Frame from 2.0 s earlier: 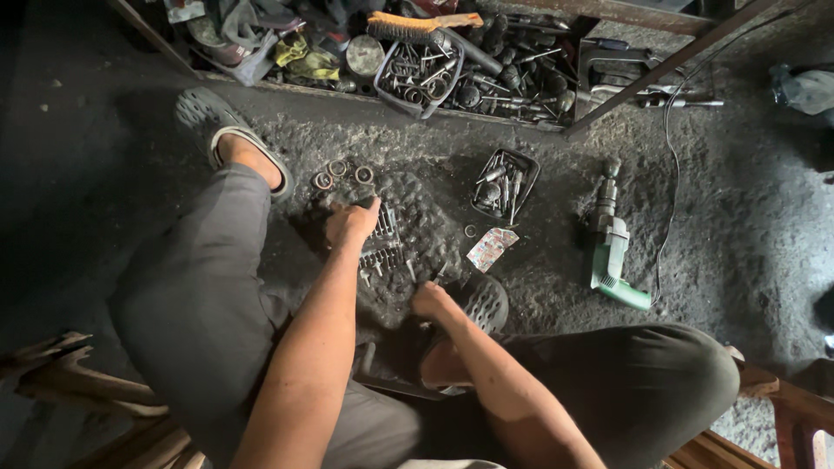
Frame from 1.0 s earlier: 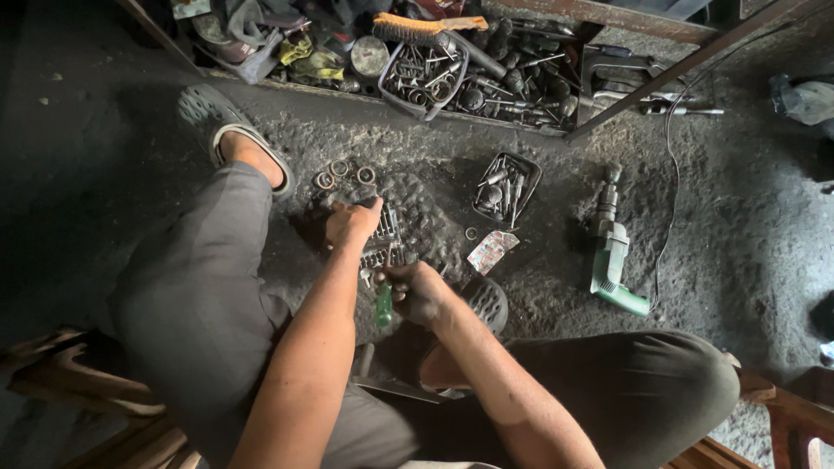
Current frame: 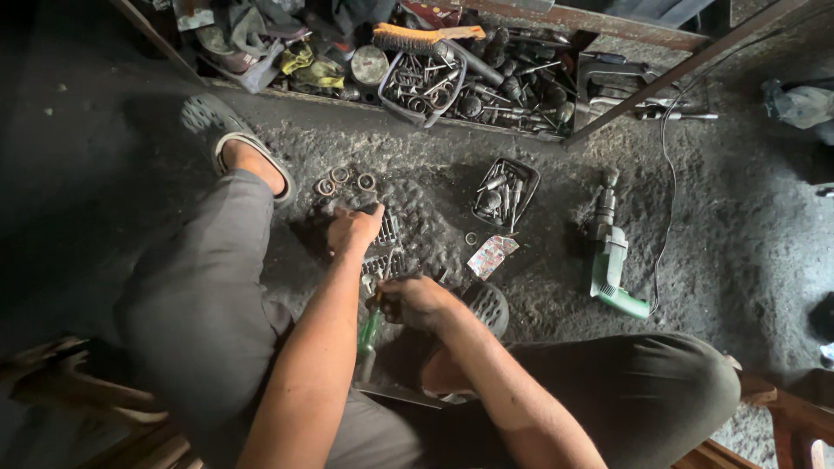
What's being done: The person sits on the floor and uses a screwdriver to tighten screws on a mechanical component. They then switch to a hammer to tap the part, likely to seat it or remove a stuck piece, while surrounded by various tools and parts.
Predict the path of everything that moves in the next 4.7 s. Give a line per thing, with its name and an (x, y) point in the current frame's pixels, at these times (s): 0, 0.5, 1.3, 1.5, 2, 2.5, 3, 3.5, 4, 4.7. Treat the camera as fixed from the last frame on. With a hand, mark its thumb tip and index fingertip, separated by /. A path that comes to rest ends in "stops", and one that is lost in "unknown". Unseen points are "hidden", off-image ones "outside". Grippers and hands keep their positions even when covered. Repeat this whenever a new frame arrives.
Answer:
green-handled screwdriver: (374, 315) (366, 295) (385, 317) (380, 318) (389, 298) (383, 343) (381, 325) (415, 269) (498, 235) (494, 246)
right hand: (379, 283)/(375, 287) (381, 268)/(376, 272) (383, 288)/(374, 293) (386, 287)/(376, 288) (381, 285)/(379, 292) (383, 325)/(382, 324) (387, 288)/(383, 293) (423, 257)/(417, 265) (452, 221)/(460, 221) (392, 252)/(394, 237)

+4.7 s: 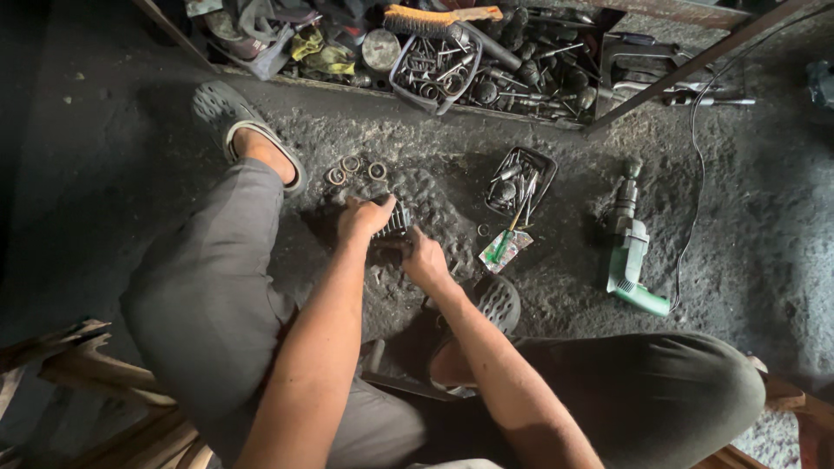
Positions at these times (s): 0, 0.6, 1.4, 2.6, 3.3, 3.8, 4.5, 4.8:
flat metal scraper blade: (430, 301) (430, 301) (430, 301) (430, 301) (430, 301) (430, 301) (440, 294) (461, 244)
left hand: (399, 187)/(359, 196) (402, 187)/(355, 187) (400, 189)/(349, 189) (399, 190)/(346, 190) (396, 185)/(360, 174) (410, 188)/(373, 211) (370, 188)/(334, 205) (386, 184)/(346, 191)
right hand: (404, 242)/(405, 227) (396, 246)/(400, 234) (406, 234)/(414, 228) (399, 242)/(407, 231) (417, 224)/(415, 232) (520, 195)/(514, 193) (443, 269)/(449, 272) (446, 230)/(460, 225)

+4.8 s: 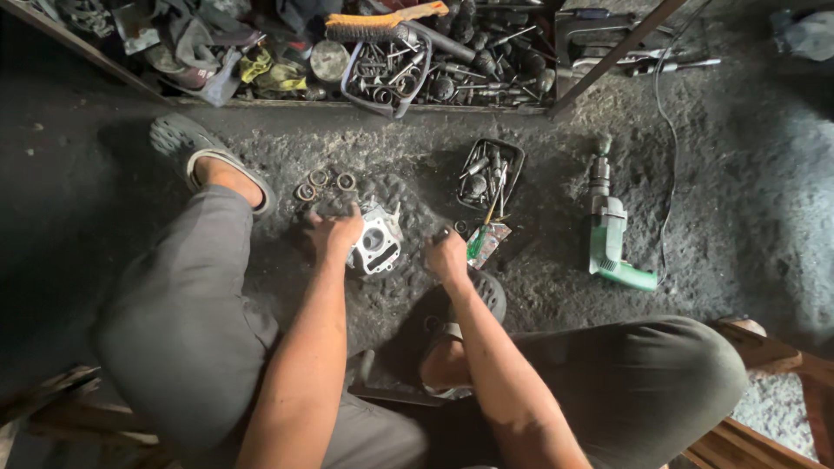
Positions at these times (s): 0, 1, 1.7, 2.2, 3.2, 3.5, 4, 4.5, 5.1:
flat metal scraper blade: (435, 245) (396, 241) (385, 243) (391, 237) (397, 232) (387, 238) (370, 246) (376, 231) (379, 228)
left hand: (356, 194)/(319, 206) (393, 195)/(351, 196) (391, 194)/(342, 206) (389, 196)/(346, 205) (393, 198)/(352, 201) (394, 199)/(351, 201) (393, 195)/(348, 201) (374, 194)/(350, 200) (373, 195)/(349, 200)
right hand: (424, 231)/(438, 224) (396, 250)/(397, 242) (402, 243)/(403, 240) (403, 240)/(403, 234) (405, 234)/(407, 231) (401, 232)/(407, 230) (383, 242)/(390, 241) (395, 220)/(402, 221) (396, 223)/(403, 217)

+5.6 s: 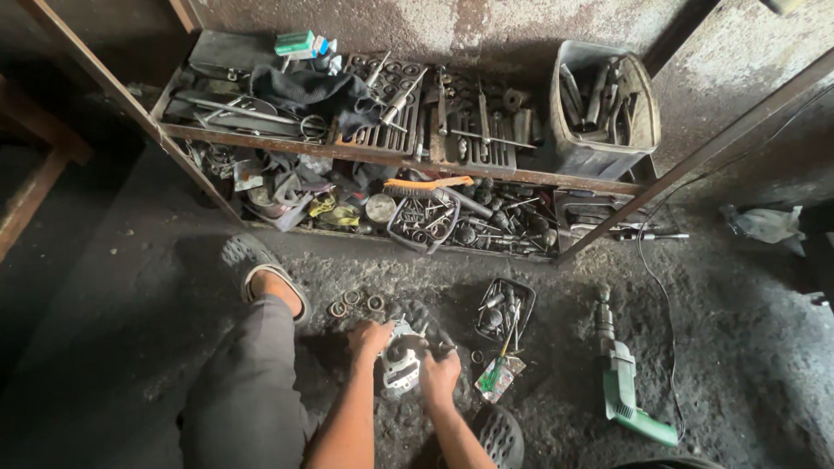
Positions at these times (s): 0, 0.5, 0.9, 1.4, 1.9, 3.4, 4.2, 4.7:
flat metal scraper blade: (413, 344) (406, 350) (409, 351) (405, 352) (416, 343) (401, 361) (414, 377) (424, 358)
right hand: (420, 348)/(427, 337) (420, 353)/(423, 344) (421, 352)/(424, 344) (413, 344)/(418, 344) (419, 342)/(423, 342) (410, 360)/(403, 353) (419, 368)/(419, 359) (425, 357)/(421, 350)

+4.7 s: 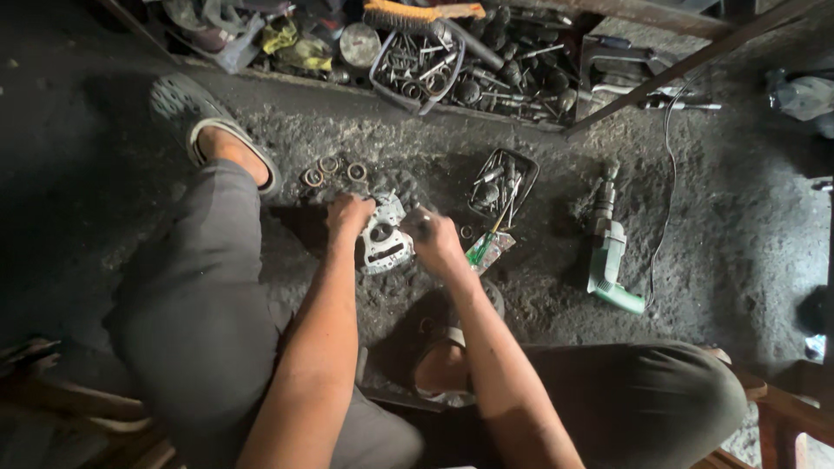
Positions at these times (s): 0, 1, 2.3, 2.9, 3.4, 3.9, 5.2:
flat metal scraper blade: (410, 228) (392, 231) (413, 260) (406, 270) (410, 265) (406, 259) (414, 260)
left hand: (374, 195)/(354, 194) (376, 195)/(358, 195) (418, 213)/(361, 204) (418, 216)/(361, 209) (417, 213)/(361, 201) (412, 213)/(351, 202) (414, 213)/(353, 199)
right hand: (411, 227)/(408, 220) (405, 228)/(412, 221) (393, 256)/(405, 260) (398, 256)/(404, 262) (394, 257)/(398, 256) (390, 249)/(395, 251) (395, 255)/(401, 258)

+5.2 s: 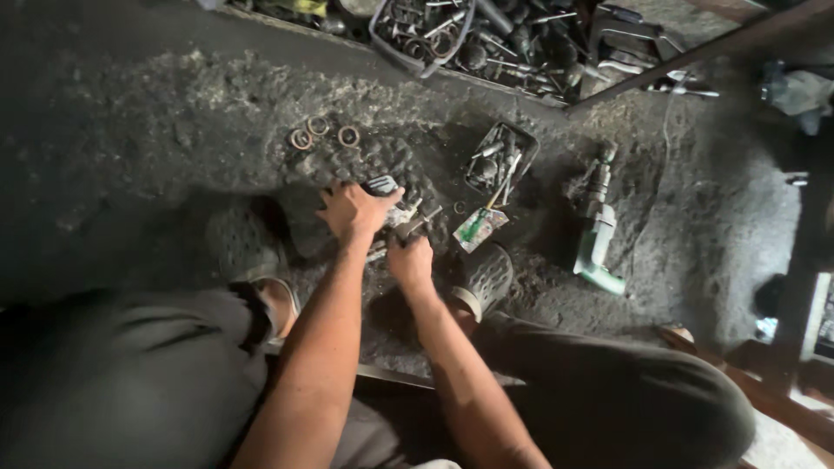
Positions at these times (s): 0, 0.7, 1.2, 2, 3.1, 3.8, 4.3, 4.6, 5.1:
finned metal cylinder head: (387, 207) (382, 208) (369, 180) (374, 181) stops
flat metal scraper blade: (405, 232) (404, 234) (409, 219) (381, 227) (411, 241) (453, 238) (383, 231) (390, 235) (377, 232)
left hand: (411, 184)/(344, 165) (400, 190)/(343, 181) (391, 153)/(329, 134) (400, 157)/(345, 132) (398, 173)/(350, 151) (396, 173)/(350, 152) (400, 166)/(346, 141) stops
right hand: (385, 227)/(391, 230) (383, 226)/(381, 224) (397, 215)/(399, 194) (372, 226)/(376, 241) (437, 287)/(435, 262) (425, 273)/(436, 246) (381, 229)/(384, 249) (385, 231)/(383, 245) (381, 234)/(370, 244)

